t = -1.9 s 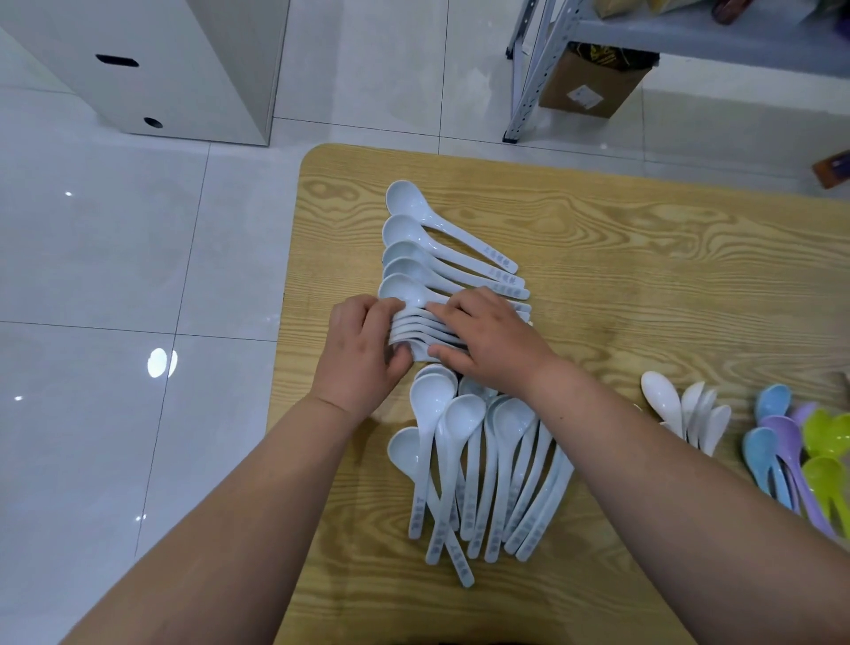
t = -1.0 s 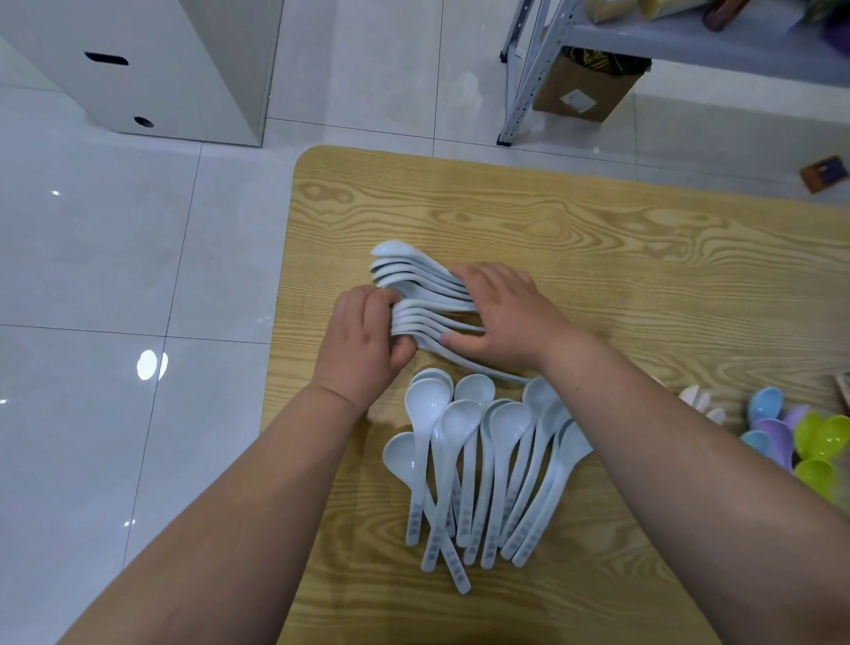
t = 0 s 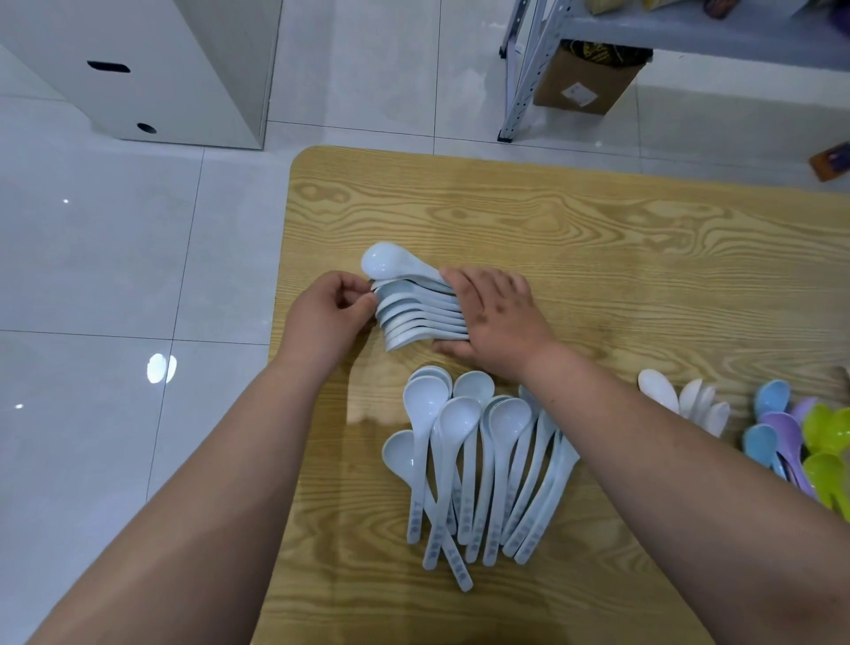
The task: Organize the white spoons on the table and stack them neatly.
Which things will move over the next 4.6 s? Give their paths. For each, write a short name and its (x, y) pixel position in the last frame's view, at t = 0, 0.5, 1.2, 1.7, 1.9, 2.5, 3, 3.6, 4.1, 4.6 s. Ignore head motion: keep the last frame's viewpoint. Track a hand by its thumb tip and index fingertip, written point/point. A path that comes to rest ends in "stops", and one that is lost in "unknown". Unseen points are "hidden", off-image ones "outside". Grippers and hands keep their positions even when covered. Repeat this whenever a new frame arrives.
bunch of white soup spoons: (422, 273) (423, 275) (425, 272) (424, 274) (424, 269) (438, 281) (436, 280) (438, 279) (437, 274) (436, 271)
left hand: (375, 296)/(368, 291) (378, 311)/(383, 302) (423, 358)/(394, 282) (422, 355)/(400, 290) (425, 344)/(411, 297) (405, 343)/(381, 301) (412, 345)/(385, 299) (409, 348)/(387, 301) (413, 337)/(391, 262) (421, 331)/(384, 249)
right hand: (432, 343)/(449, 270) (444, 296)/(449, 265) (446, 289)/(448, 265) (447, 283)/(446, 273) (451, 279)/(438, 266) (479, 287)/(465, 271) (448, 333)/(454, 269) (470, 274)/(453, 261) (451, 342)/(461, 259) (441, 341)/(465, 267)

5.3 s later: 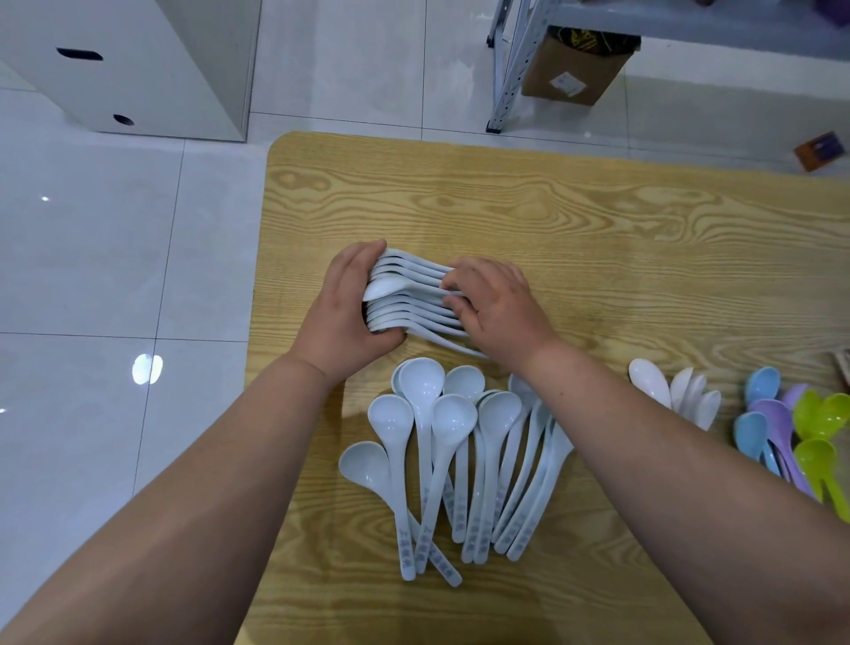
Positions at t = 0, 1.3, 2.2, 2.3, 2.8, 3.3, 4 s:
stack of white soup spoons: (425, 298) (432, 292) (439, 287) (437, 286) (440, 285) (446, 284) (453, 283)
left hand: (397, 325)/(377, 246) (400, 323)/(383, 255) (414, 328)/(392, 240) (420, 319)/(389, 239) (416, 323)/(389, 237) (412, 318)/(409, 267) (421, 343)/(429, 300)
right hand: (450, 296)/(447, 286) (473, 260)/(438, 245) (436, 328)/(454, 248) (435, 325)/(454, 247) (445, 324)/(451, 237) (462, 323)/(453, 243) (481, 347)/(464, 277)

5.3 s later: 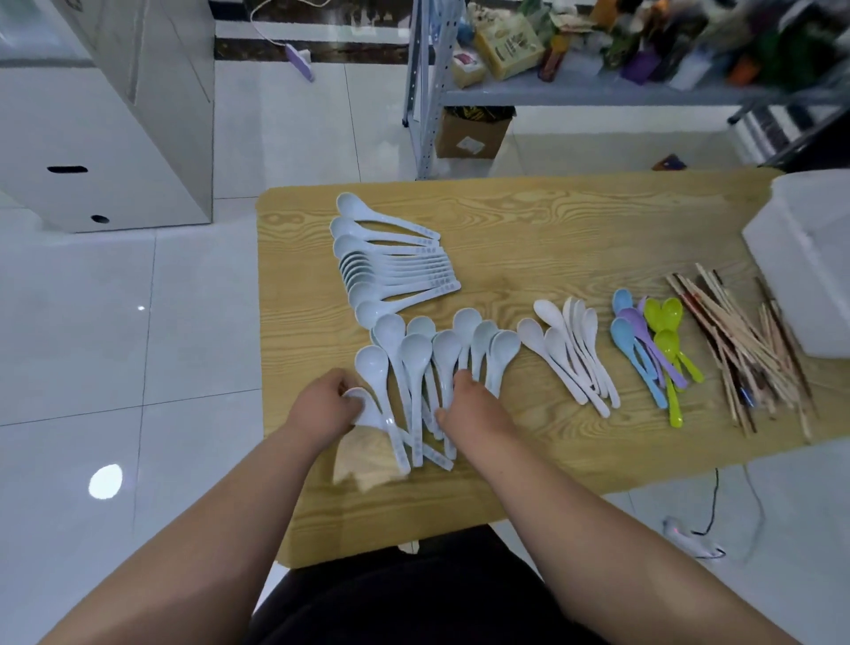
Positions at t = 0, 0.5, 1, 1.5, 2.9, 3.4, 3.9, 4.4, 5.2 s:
white soup spoon: (390, 428) (354, 434) (353, 429) (352, 458) (401, 365) (414, 229) (388, 190) hidden hidden
white soup spoon: (416, 392) (421, 399) (361, 426) (353, 455) (404, 356) (417, 218) (390, 184) hidden hidden
white soup spoon: (446, 366) (446, 366) (446, 366) (425, 389) (402, 351) (412, 217) (384, 184) hidden hidden
left hand: (353, 401)/(355, 398) (315, 400)/(321, 398) (329, 373)/(351, 382) (314, 395)/(310, 395) (383, 338)/(390, 316) (372, 263)/(361, 246) (397, 299)/(392, 294) (385, 307)/(380, 286) (387, 306)/(349, 238)
right hand: (443, 404)/(456, 389) (435, 422)/(425, 393) (372, 459)/(361, 412) (408, 413)/(424, 384) (428, 358)/(432, 384) (437, 222)/(448, 243) (404, 192)/(405, 180) (396, 238)/(382, 224) (396, 268)/(400, 245)

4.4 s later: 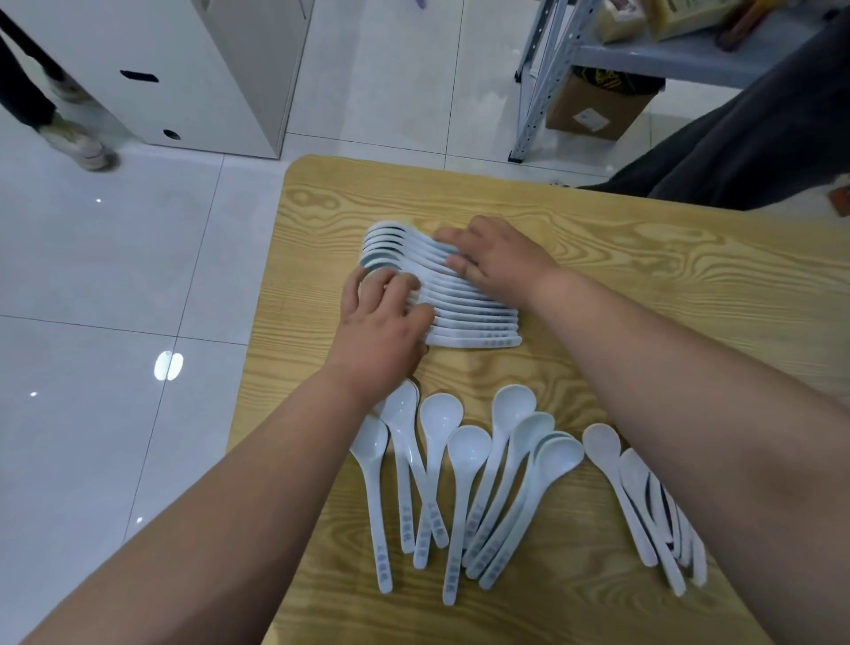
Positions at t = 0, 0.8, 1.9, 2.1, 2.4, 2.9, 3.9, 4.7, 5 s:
white soup spoon: (417, 460) (417, 460) (417, 460) (417, 460) (417, 460) (417, 460) (413, 456) (304, 516) (271, 539)
white soup spoon: (373, 495) (373, 495) (373, 495) (373, 495) (373, 495) (373, 495) (380, 508) (294, 526) (255, 559)
left hand: (413, 352)/(411, 325) (415, 351)/(384, 253) (421, 349)/(383, 253) (423, 349)/(392, 259) (423, 335)/(399, 268) (410, 323)/(400, 286) (353, 437)/(353, 427) (240, 481)/(282, 462) (236, 451)/(259, 436)
right hand: (451, 259)/(438, 233) (439, 305)/(456, 268) (449, 354)/(452, 258) (450, 356)/(454, 258) (447, 343)/(453, 254) (445, 320)/(448, 263) (425, 520)/(431, 476) (335, 604)/(334, 544) (284, 609)/(264, 562)

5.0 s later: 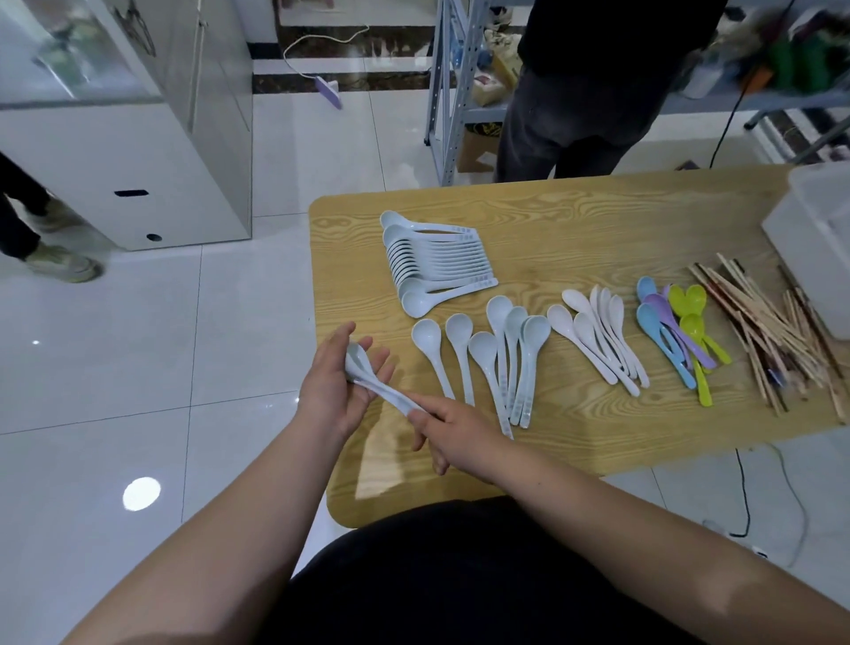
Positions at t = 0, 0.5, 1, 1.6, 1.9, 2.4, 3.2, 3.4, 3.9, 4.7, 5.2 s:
white soup spoon: (385, 388) (385, 399) (386, 421) (415, 395) (444, 376) (448, 288) (441, 300) (441, 300) (440, 301) hidden hidden
white soup spoon: (382, 392) (384, 413) (378, 428) (413, 402) (440, 382) (448, 292) (440, 297) (439, 297) (438, 298) hidden hidden
white soup spoon: (434, 358) (434, 358) (423, 373) (417, 387) (445, 368) (449, 284) (444, 305) (444, 305) (445, 311) hidden hidden
white soup spoon: (464, 356) (464, 356) (464, 356) (464, 356) (464, 356) (464, 356) (464, 356) (464, 356) (464, 356) (469, 367) (475, 415)
left hand: (358, 329)/(363, 330) (341, 356)/(357, 344) (344, 365)/(353, 360) (387, 347)/(389, 332) (412, 345)/(412, 320) (426, 295)/(415, 282) (419, 312)/(406, 305) (417, 314)/(402, 311) (420, 318)/(397, 314) (460, 331)/(456, 307) (442, 377)/(445, 367)
right hand: (410, 408)/(390, 387) (408, 392)/(405, 413) (429, 395)/(422, 372) (427, 403)/(419, 392) (457, 370)/(450, 405) (487, 285)/(473, 277) (477, 302)/(471, 293) (477, 296)/(469, 292) (479, 309)/(469, 293) (503, 382)/(493, 368) (511, 414)/(497, 387)

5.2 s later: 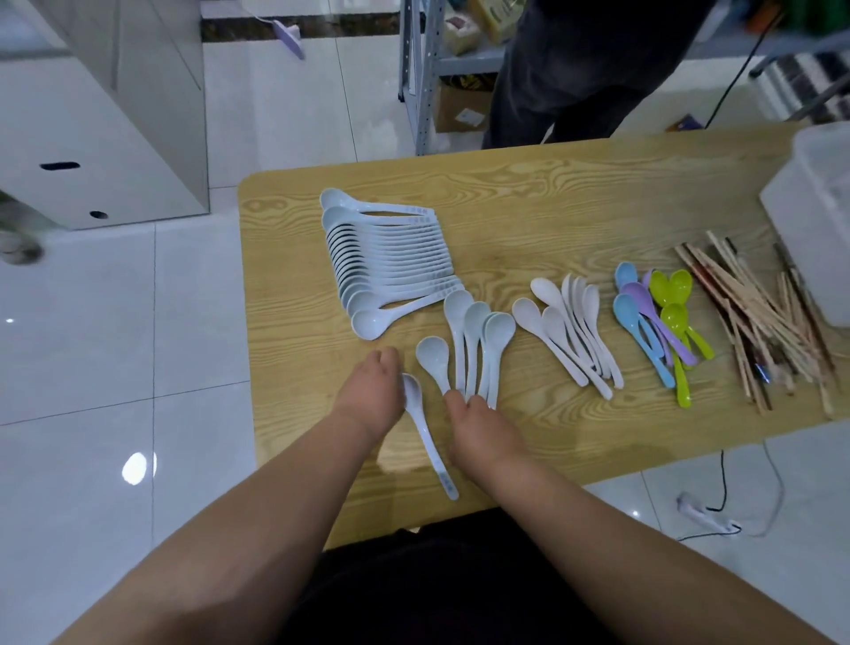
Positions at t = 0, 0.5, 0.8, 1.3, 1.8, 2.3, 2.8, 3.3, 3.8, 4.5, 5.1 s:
white soup spoon: (424, 431) (363, 424) (346, 427) (407, 447) (482, 446) (494, 422) (437, 375) (407, 320) (398, 305) (401, 316) (400, 308)
white soup spoon: (441, 375) (367, 413) (347, 423) (415, 441) (489, 439) (500, 416) (441, 369) (409, 322) (399, 306) (403, 320) (402, 315)
white soup spoon: (494, 356) (494, 356) (494, 356) (494, 372) (516, 365) (488, 406) (431, 362) (408, 330) (398, 314) (403, 331) (403, 326)
white soup spoon: (460, 336) (460, 336) (460, 336) (460, 336) (460, 336) (460, 336) (460, 336) (460, 336) (460, 336) (426, 367) (422, 369)
left hand: (390, 386)/(392, 375) (326, 395)/(324, 388) (330, 370)/(337, 372) (381, 372)/(372, 359) (437, 361)/(431, 366) (451, 357)/(437, 344) (401, 371)/(399, 354) (375, 343)/(369, 321) (371, 328)/(367, 310) (371, 340)/(354, 332) (370, 323)/(347, 323)
right hand: (466, 426)/(452, 395) (411, 440)/(393, 418) (393, 448)/(373, 431) (479, 388)/(501, 369) (520, 377)/(515, 368) (494, 425)/(488, 443) (466, 351)/(474, 371) (433, 326)/(434, 308) (428, 307)/(425, 292) (441, 325)/(429, 303) (428, 322)/(427, 296)

